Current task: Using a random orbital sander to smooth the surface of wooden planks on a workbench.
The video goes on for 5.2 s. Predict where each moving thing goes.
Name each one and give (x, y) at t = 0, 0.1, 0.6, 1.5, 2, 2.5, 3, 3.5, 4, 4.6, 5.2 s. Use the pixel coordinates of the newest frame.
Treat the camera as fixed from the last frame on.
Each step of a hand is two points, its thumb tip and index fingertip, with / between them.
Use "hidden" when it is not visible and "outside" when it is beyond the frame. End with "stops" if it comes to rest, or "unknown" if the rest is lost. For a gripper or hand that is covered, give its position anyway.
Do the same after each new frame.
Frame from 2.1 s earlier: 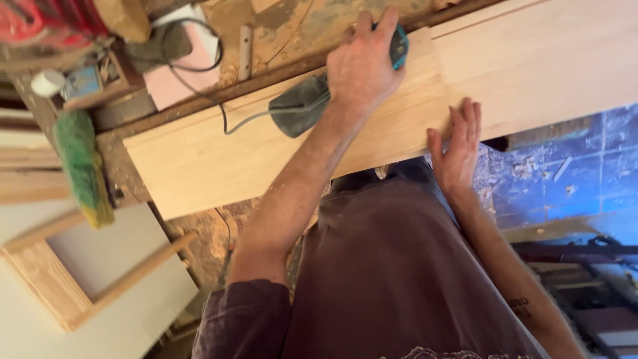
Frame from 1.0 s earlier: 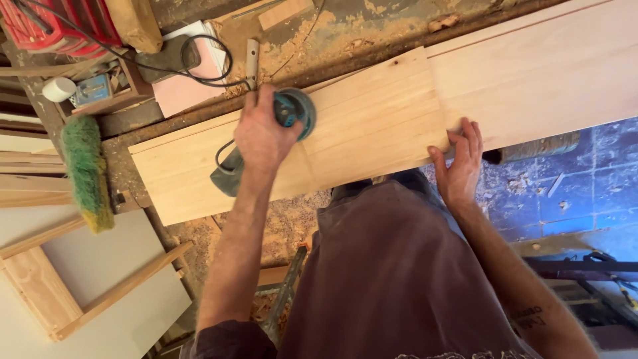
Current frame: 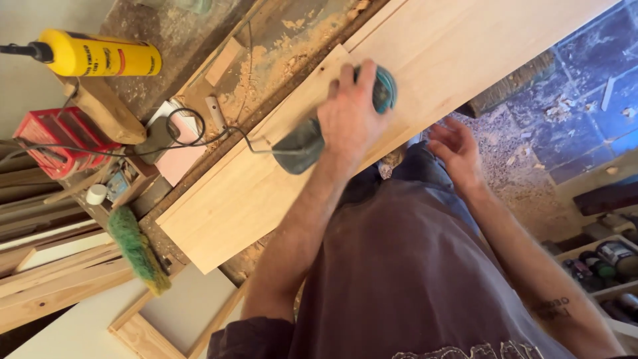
teal orbital sander with dust bag: (356, 106) (364, 122) (339, 112) (340, 157) (304, 143) (278, 117) (296, 104) (268, 145) (302, 100) (298, 134) (319, 121)
left hand: (390, 107)/(369, 69) (396, 128)/(380, 93) (372, 108)/(352, 70) (383, 136)/(343, 106) (341, 119)/(295, 103) (318, 103)/(272, 82) (339, 91)/(295, 69) (295, 126)/(258, 115) (326, 87)/(290, 71) (329, 123)/(289, 102) (360, 116)/(324, 80)
right hand: (433, 140)/(448, 121) (436, 129)/(437, 121) (445, 111)/(437, 125) (349, 105)/(336, 106) (303, 84)/(300, 99) (259, 59)/(264, 75) (284, 44)/(281, 60) (242, 103)/(245, 107) (277, 41)/(278, 53) (276, 81)/(271, 93) (315, 60)/(306, 75)

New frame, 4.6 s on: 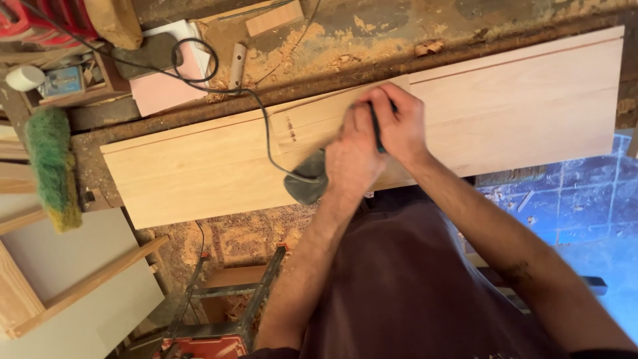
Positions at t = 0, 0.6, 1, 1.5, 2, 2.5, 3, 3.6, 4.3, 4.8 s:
teal orbital sander with dust bag: (354, 143) (379, 140) (378, 177) (374, 129) (369, 122) (412, 154) (394, 142) (408, 160) (418, 170) (416, 180)
left hand: (378, 143)/(354, 106) (408, 150)/(397, 104) (397, 188)/(405, 158) (408, 148)/(409, 105) (417, 141)/(417, 92) (431, 179)/(447, 141) (423, 162)/(432, 122) (417, 179)/(439, 144) (428, 191)/(447, 158) (423, 201)/(444, 172)
right hand: (371, 87)/(358, 95) (418, 89)/(398, 96) (421, 153)/(398, 149) (423, 87)/(402, 93) (416, 80)/(400, 75) (357, 199)/(363, 190) (353, 199)/(360, 195) (426, 204)/(426, 191) (458, 188)/(440, 180) (455, 184)/(439, 178)

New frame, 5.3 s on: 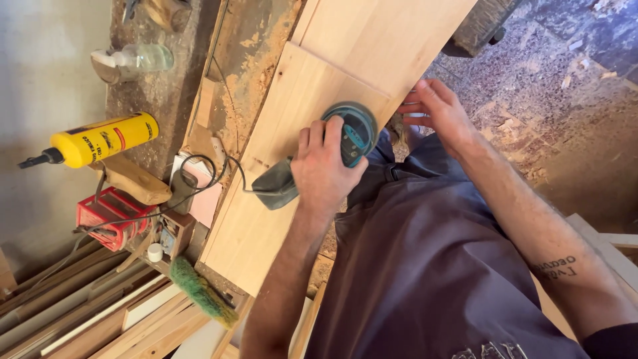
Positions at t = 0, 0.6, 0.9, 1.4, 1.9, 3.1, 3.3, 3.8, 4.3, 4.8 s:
teal orbital sander with dust bag: (331, 145) (337, 131) (315, 160) (315, 152) (303, 113) (295, 179) (280, 170) (238, 146) (279, 201) (233, 201)
left hand: (358, 157)/(338, 121) (374, 139)/(355, 103) (347, 167)/(325, 136) (350, 161)/(329, 130) (341, 101)/(302, 73) (328, 184)/(298, 157) (305, 169)/(275, 147) (255, 119)/(213, 111) (310, 197)/(275, 183) (249, 181)/(215, 178)
right hand: (420, 81)/(409, 84) (428, 75)/(403, 88) (421, 72)/(402, 85) (428, 65)/(394, 76) (410, 75)/(396, 84) (379, 93)/(385, 92) (377, 93)/(384, 92) stops

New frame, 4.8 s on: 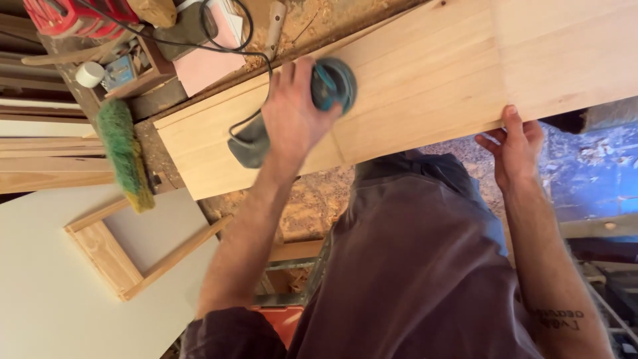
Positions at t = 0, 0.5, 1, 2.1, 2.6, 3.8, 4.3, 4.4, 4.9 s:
teal orbital sander with dust bag: (307, 100) (342, 113) (320, 162) (282, 129) (270, 90) (311, 96) (282, 90) (285, 85) (344, 72)
short wooden board: (414, 82) (412, 80) (400, 77) stops
left hand: (339, 94)/(312, 61) (377, 123)/(362, 82) (350, 182)/(329, 131) (332, 166)/(307, 107) (336, 137)/(311, 80) (367, 114)/(339, 69) (336, 114)/(304, 58) (343, 108)/(310, 52) (406, 92)/(381, 30)
right hand: (509, 107)/(505, 112) (508, 106)/(503, 112) (350, 151)/(349, 118) (278, 100)/(284, 94) (252, 41)/(258, 42) (299, 60)/(297, 57) (276, 40)/(273, 37) (285, 33)/(280, 29) (335, 35)/(325, 29)

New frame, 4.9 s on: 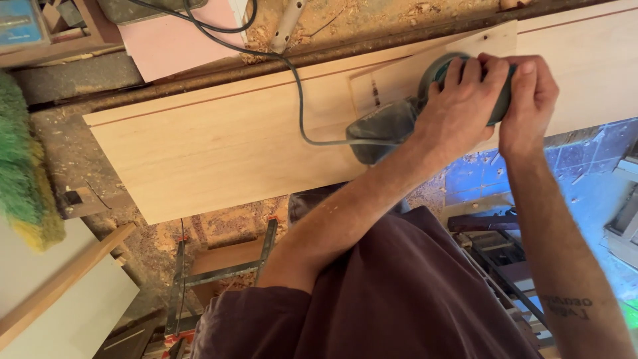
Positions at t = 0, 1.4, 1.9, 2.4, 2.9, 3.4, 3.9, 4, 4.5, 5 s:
teal orbital sander with dust bag: (449, 102) (468, 159) (445, 197) (496, 178) (426, 206) (495, 178) (539, 160) (534, 161) (447, 198) (414, 163)
short wooden board: (437, 100) (442, 104) (426, 108) (427, 100) (427, 107) (431, 103) (435, 99) (434, 99) (430, 100) (431, 108)
left hand: (486, 126)/(490, 66) (477, 179)/(499, 137) (448, 210)/(466, 174) (506, 199)/(530, 164) (431, 220)/(441, 188) (495, 197)/(527, 163) (539, 181)/(579, 144) (536, 184)/(572, 146) (454, 214)/(469, 182) (426, 164)/(431, 131)
right hand: (497, 74)/(470, 62) (541, 152)/(549, 132) (541, 148)/(530, 131) (539, 148)/(528, 132) (538, 142)/(531, 132) (542, 148)/(532, 130) (551, 153)/(566, 125) (549, 151)/(564, 125) (534, 137)/(540, 127) (532, 135)/(536, 126)

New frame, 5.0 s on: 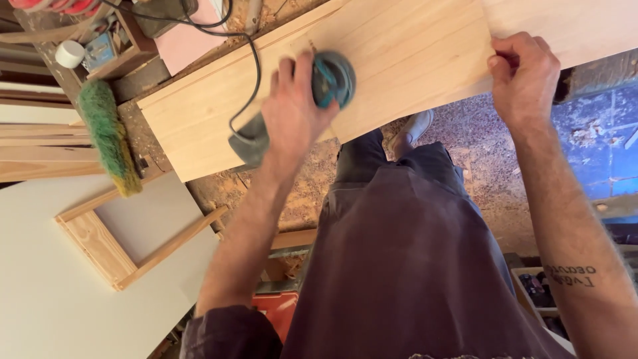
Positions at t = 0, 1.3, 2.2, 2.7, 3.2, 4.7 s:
teal orbital sander with dust bag: (309, 96) (370, 60) (363, 122) (371, 120) (456, 82) (478, 63)
short wooden board: (404, 55) (419, 56) (404, 47) (411, 54) (436, 40) (410, 46)
left hand: (335, 99)/(309, 57) (406, 66)/(391, 10) (392, 146)/(386, 98) (389, 147)/(389, 99) (470, 113)/(491, 52) (509, 86)/(527, 19)
right hand: (496, 56)/(495, 43) (498, 57)/(500, 45) (492, 58)/(495, 44) (515, 49)/(507, 40) (606, 59)/(551, 39) (460, 140)/(473, 98)

